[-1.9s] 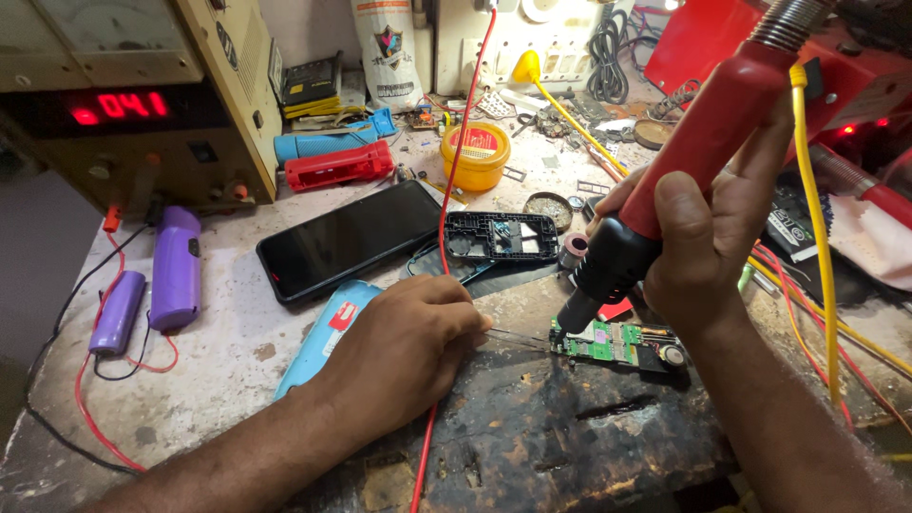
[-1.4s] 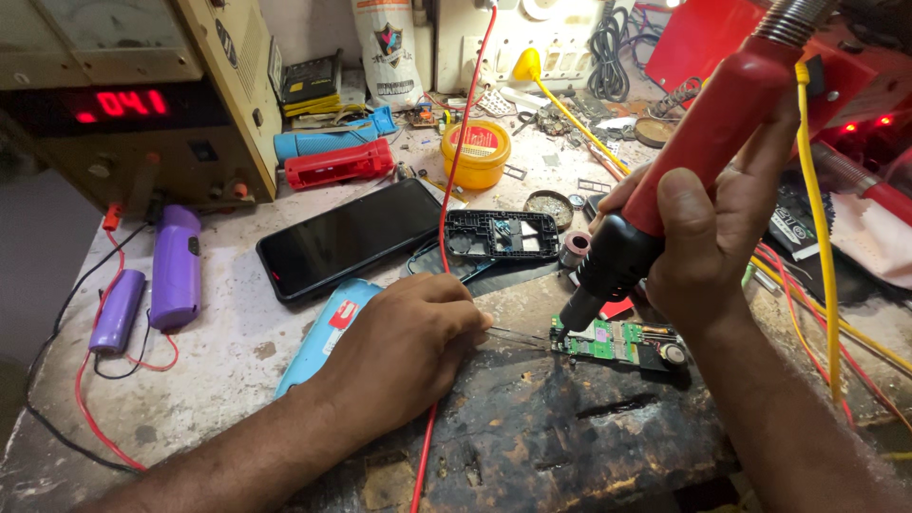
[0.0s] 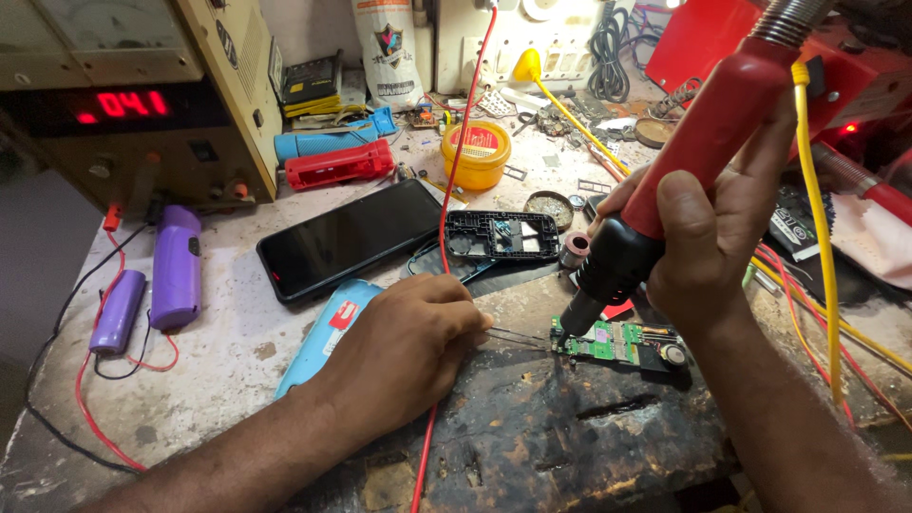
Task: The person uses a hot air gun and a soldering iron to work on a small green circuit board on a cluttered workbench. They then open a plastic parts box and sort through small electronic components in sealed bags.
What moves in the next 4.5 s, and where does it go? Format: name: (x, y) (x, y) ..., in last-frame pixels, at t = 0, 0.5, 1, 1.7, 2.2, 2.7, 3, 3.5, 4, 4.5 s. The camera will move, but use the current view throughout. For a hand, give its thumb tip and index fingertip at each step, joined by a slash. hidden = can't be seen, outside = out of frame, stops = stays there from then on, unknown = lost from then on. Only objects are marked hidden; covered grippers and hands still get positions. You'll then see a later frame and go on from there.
right hand: (675, 186)/(774, 83) (673, 184)/(775, 84) (672, 189)/(773, 83) (676, 189)/(776, 83) (673, 191)/(770, 82) (673, 188)/(774, 82) (678, 184)/(777, 84) (678, 185)/(779, 84) (678, 188)/(781, 85) (691, 185)/(806, 87)

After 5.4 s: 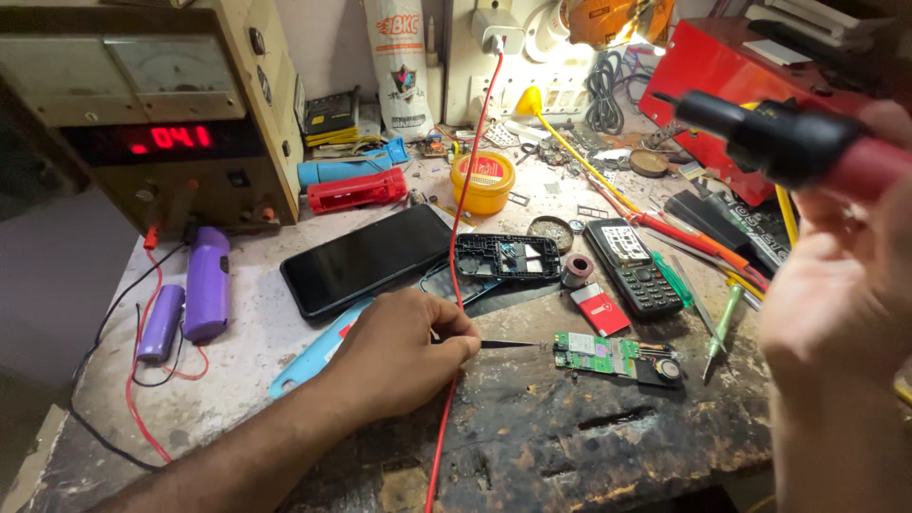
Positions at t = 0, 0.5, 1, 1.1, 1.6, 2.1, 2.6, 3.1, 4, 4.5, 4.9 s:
red and black hot air gun: (834, 154) (899, 166) outside outside (911, 175) (822, 118) (794, 119) stops
metal tweezers: (497, 343) (496, 354) (501, 339) (500, 335) (511, 338) (518, 340) (514, 331) (545, 186) (658, 289) (736, 359) (722, 312)
small green circuit board: (616, 359) (616, 359) (616, 359) (616, 359) (616, 359) (616, 359) (616, 359) (616, 359) (616, 359) (616, 359) (654, 358)
left hand: (473, 345)/(466, 344) (470, 352)/(464, 348) (477, 339)/(470, 351) (478, 337)/(475, 349) (488, 340)/(480, 346) (488, 343)/(481, 352) (486, 336)/(481, 341) (514, 194)/(508, 196) (549, 163)/(560, 131) (709, 359)/(674, 326) (650, 387)/(639, 337)

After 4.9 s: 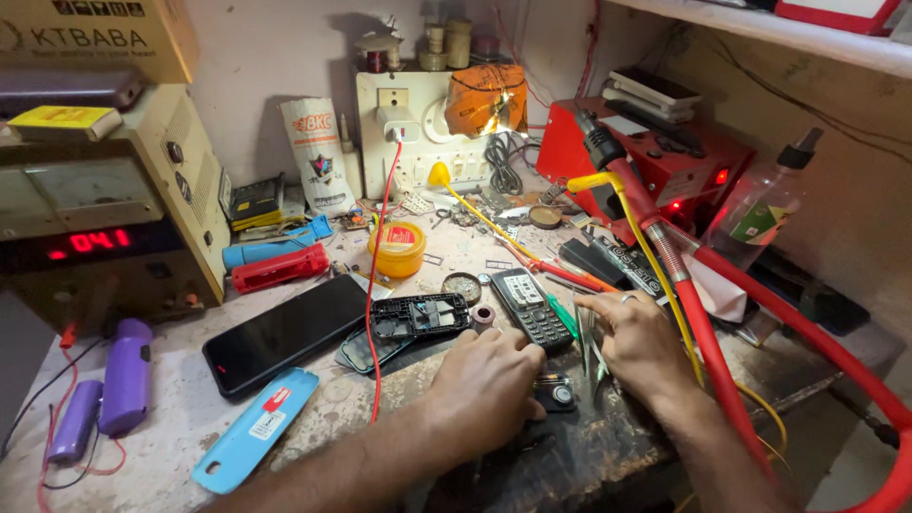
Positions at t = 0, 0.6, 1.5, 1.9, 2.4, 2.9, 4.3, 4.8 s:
small green circuit board: (549, 393) (538, 391) (474, 372) (428, 363) (432, 370) (434, 370) (437, 393) (440, 389)
yellow soldering iron: (583, 182) (582, 181) (548, 260) (586, 272) (648, 409) (630, 426) (629, 419) (646, 387)
left hand: (541, 419)/(528, 376) (534, 425)/(511, 387) (504, 368)/(486, 363) (452, 360)/(444, 336) (447, 401)/(437, 351) (448, 401)/(440, 353) (438, 430)/(438, 374) (443, 421)/(441, 369)
right hand: (599, 321)/(576, 291) (557, 190)/(579, 170) (525, 256)/(533, 256) (586, 262)/(583, 258) (671, 404)/(650, 402) (640, 426)/(634, 410) (638, 411)/(632, 406) (663, 403)/(656, 393)

